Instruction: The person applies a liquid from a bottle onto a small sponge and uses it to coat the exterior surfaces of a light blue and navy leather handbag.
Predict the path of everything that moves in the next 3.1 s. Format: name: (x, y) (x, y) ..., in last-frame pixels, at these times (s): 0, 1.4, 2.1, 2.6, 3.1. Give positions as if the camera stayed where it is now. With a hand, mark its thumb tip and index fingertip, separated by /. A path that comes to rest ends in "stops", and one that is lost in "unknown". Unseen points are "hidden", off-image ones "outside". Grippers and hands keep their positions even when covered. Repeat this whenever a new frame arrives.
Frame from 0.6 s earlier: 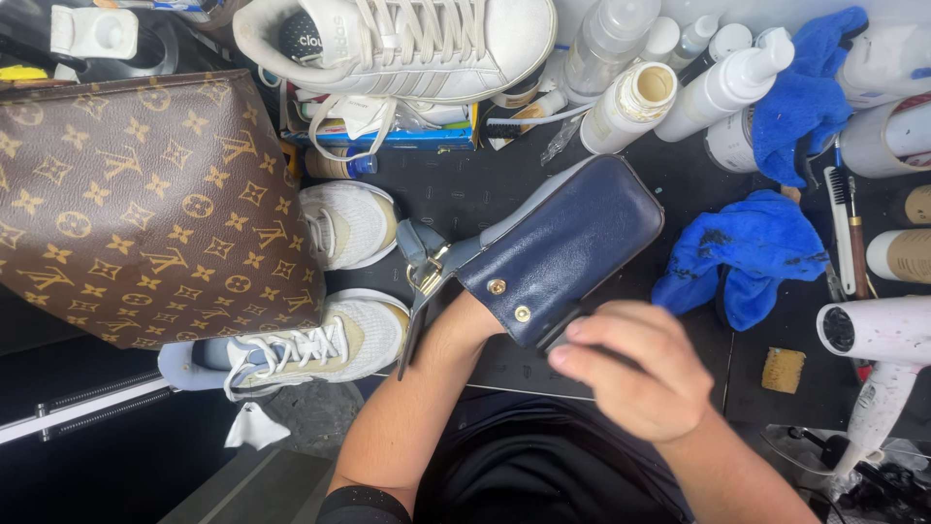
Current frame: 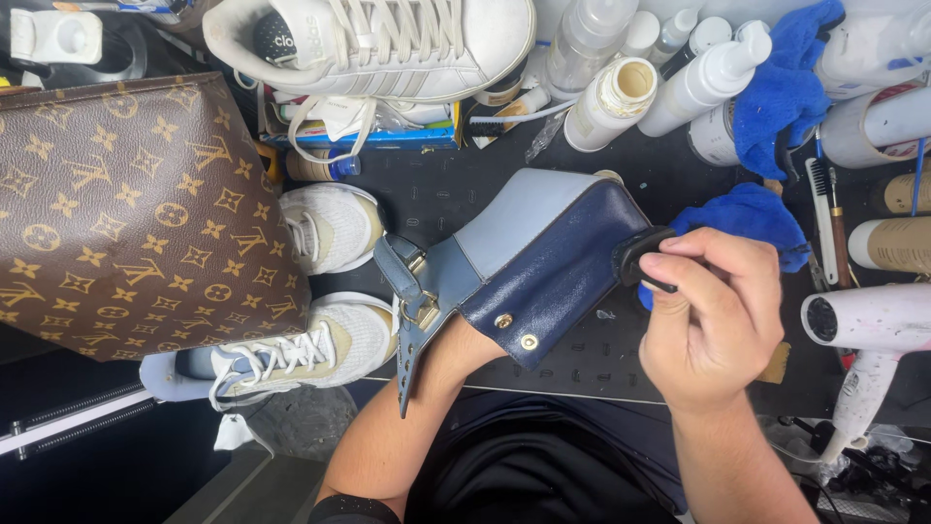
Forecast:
light blue and navy leather handbag: (524, 268) (485, 294) (450, 284) (515, 281) (529, 269)
small black sponge applicator: (640, 256) (542, 377) (642, 335) (625, 272) (648, 262)
left hand: (569, 303)/(576, 255) (546, 340)/(561, 310) (536, 315)/(555, 292) (550, 324)/(563, 307) (449, 312)/(458, 291)
right hand: (650, 262)/(657, 256) (568, 365)/(563, 357) (674, 320)/(640, 312) (667, 250)/(627, 244) (689, 239)/(641, 225)

